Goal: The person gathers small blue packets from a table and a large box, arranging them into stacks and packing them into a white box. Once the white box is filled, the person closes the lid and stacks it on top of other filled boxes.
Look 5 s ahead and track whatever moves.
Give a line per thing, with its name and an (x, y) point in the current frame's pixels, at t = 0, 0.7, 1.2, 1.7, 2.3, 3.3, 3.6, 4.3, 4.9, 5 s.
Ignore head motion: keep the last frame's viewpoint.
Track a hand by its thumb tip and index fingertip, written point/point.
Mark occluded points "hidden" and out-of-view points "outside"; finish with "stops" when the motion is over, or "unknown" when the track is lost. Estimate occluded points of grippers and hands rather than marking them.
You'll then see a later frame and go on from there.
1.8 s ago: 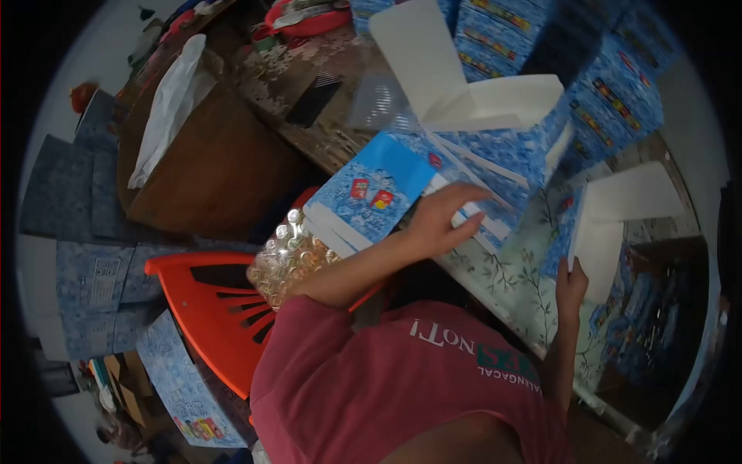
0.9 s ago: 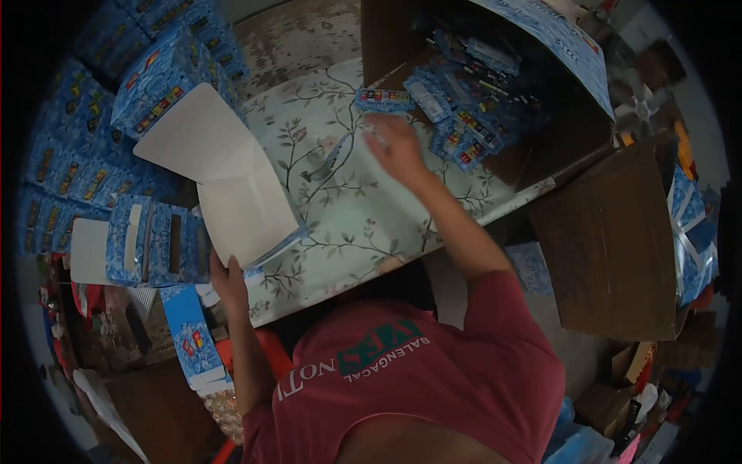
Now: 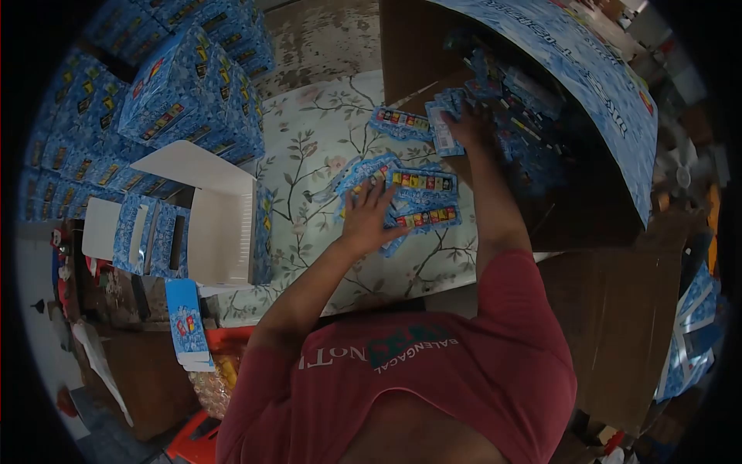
stack of small blue packets: (417, 216) (342, 268) (371, 258) (343, 282) (356, 249) (335, 273) (334, 274) (327, 259) (324, 242) (331, 244)
left hand: (404, 229)/(390, 187) (333, 287)/(321, 257) (351, 277)/(350, 270) (323, 284)/(324, 270) (337, 260)/(333, 249) (315, 282)/(311, 277) (317, 286)/(313, 281) (314, 277)/(305, 267) (311, 255)/(301, 244) (318, 257)/(308, 245)
right hand: (447, 111)/(467, 99) (376, 212)/(380, 192) (407, 234)/(407, 222) (377, 220)/(384, 188) (385, 158)/(409, 128) (381, 198)/(353, 192) (357, 199)/(335, 191) (299, 191)/(295, 180) (317, 218)/(317, 204) (310, 229)/(309, 221)

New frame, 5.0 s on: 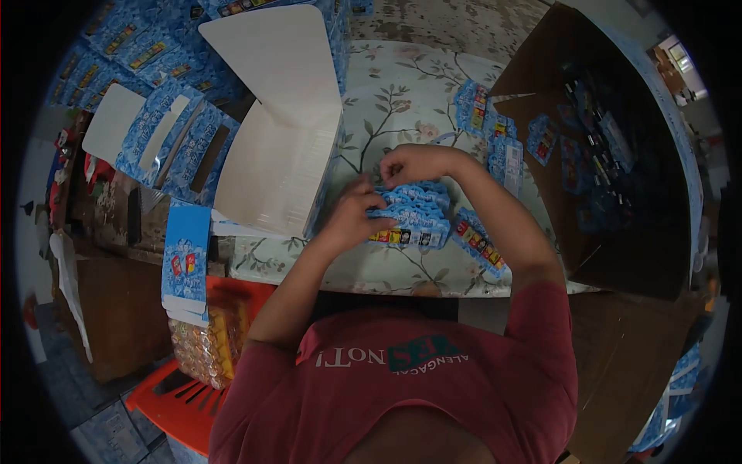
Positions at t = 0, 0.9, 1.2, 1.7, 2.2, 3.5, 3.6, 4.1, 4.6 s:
blue display box with white interior and lid: (278, 168) (278, 168) (278, 168) (278, 168) (278, 168) (278, 168) (278, 168) (364, 156) (376, 160)
stack of small blue packets: (410, 216) (417, 230) (414, 230) (416, 229) (419, 234) (401, 234) (402, 224) (502, 199) (358, 187)
left hand: (392, 226)/(383, 209) (396, 255)/(396, 211) (399, 253)/(397, 212) (399, 254)/(397, 212) (402, 260)/(400, 205) (389, 261)/(359, 198) (353, 249)/(312, 209) (406, 214)/(402, 202) (310, 187)/(310, 175)
right hand: (390, 192)/(388, 182) (445, 130)/(450, 101) (440, 149)/(450, 122) (456, 185)/(467, 170) (509, 168)/(518, 162) (424, 266)/(422, 212) (422, 260)/(423, 207) (499, 230)/(505, 196) (383, 214)/(377, 162)

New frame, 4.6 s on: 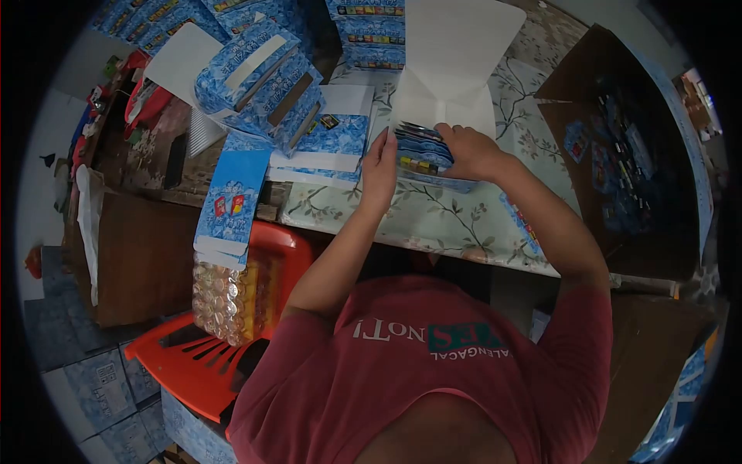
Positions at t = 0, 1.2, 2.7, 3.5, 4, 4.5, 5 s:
blue display box with white interior and lid: (443, 130) (418, 119) stops
stack of small blue packets: hidden (552, 211) (488, 220) (502, 229) (511, 227) (516, 236) (519, 211)
left hand: (391, 136)/(386, 131) (480, 208)/(499, 181) (475, 207)/(477, 196) (477, 240)/(497, 201) (486, 238)/(504, 209) (488, 240)/(500, 222) (494, 226)/(514, 187)
right hand: (447, 175)/(445, 130) (615, 167)/(620, 161) (545, 184)/(572, 173) (527, 179)/(533, 169) (523, 200)/(526, 193) (527, 197)/(532, 192) (529, 163)/(540, 155)

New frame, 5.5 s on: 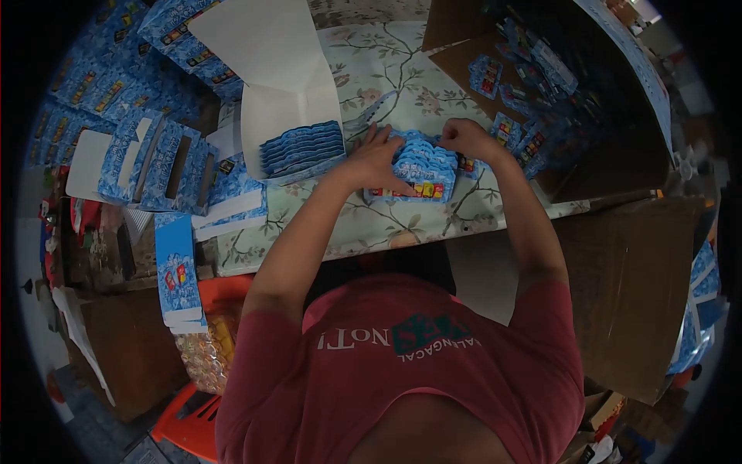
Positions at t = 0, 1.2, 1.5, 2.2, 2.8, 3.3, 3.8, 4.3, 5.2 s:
stack of small blue packets: (415, 172) (411, 136) (262, 84) (298, 125) (299, 116) stops
stack of small blue packets: hidden hidden hidden hidden hidden (467, 174) (455, 165) (457, 164) (434, 164)
left hand: (406, 195)/(399, 139) (308, 170)/(266, 143) (245, 150)/(253, 150) (249, 151)/(251, 141) (337, 191)/(317, 159) (457, 180)/(451, 142) (431, 193)/(437, 166) (436, 182)/(432, 141) (432, 187)/(424, 164)
right hand: (438, 151)/(444, 139) (414, 163)/(431, 118) (278, 108)/(287, 62) (256, 120)/(275, 111) (538, 130)/(549, 125) (478, 144)/(479, 120) (519, 107)/(519, 103) (501, 170)/(507, 166) (435, 166)/(442, 144)

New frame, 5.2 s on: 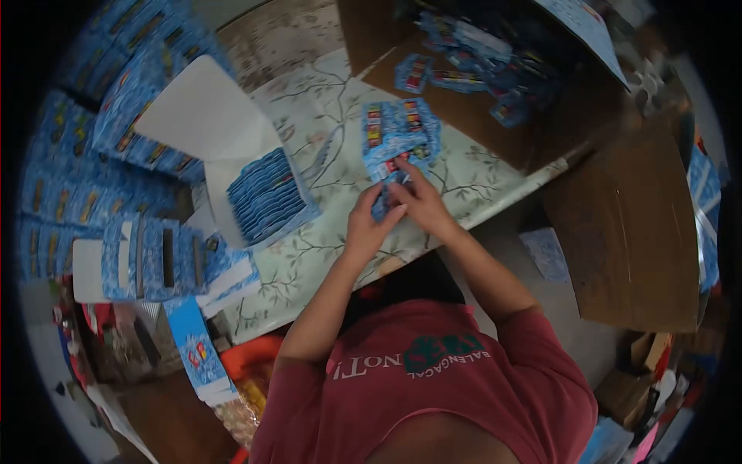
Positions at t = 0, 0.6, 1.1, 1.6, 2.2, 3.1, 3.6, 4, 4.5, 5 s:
blue display box with white interior and lid: (260, 197) (260, 197) (260, 197) (260, 197) (260, 197) (260, 197) (260, 197) (260, 197) (306, 213) (308, 210)
stack of small blue packets: (392, 186) (389, 193) (395, 192) (402, 204) (396, 221) (380, 204) (261, 139) (222, 168) (282, 184) (282, 184)
left hand: (397, 208)/(383, 188) (368, 214)/(367, 206) (386, 217)/(376, 194) (386, 210)/(373, 191) (386, 232)/(374, 213) (392, 210)/(338, 172) (233, 213)/(203, 199) (221, 215)/(214, 210) (262, 245)/(264, 259) (250, 218)/(246, 215)
right hand: (393, 187)/(394, 163) (429, 134)/(428, 132) (374, 127)/(381, 110) (413, 124)/(428, 122) (364, 170)/(380, 152) (410, 226)/(394, 183) (294, 156)/(289, 114) (249, 148)/(246, 124) (337, 177)/(356, 177) (334, 153)/(344, 154)

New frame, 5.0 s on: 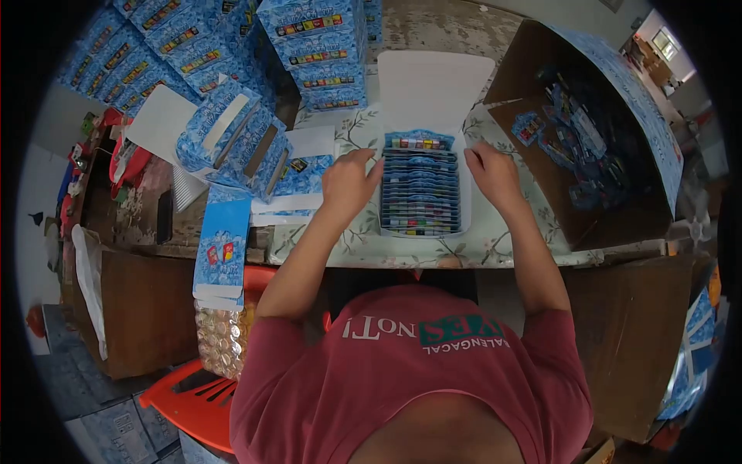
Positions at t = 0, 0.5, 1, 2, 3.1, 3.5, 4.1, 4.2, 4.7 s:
stack of small blue packets: (419, 153) (416, 153) (432, 162) (422, 160) (428, 159) (422, 155) stops
single small blue packet: (419, 140) (407, 141) (443, 104) (434, 106) (417, 111) hidden hidden hidden hidden
left hand: (379, 161)/(372, 158) (429, 179)/(411, 145) (443, 161)/(411, 151) (431, 152)/(418, 144) (421, 174)/(411, 152) (395, 159)/(388, 139) (405, 161)/(394, 154) (407, 181)/(397, 169) (386, 136)/(390, 120)
right hand: (470, 155)/(473, 159) (429, 136)/(428, 133) (474, 103)/(474, 99) (463, 109)/(463, 104) (444, 112)/(442, 106) (431, 137)/(432, 136) (440, 155)/(451, 146) (439, 183)/(450, 167) (459, 139)/(454, 126)

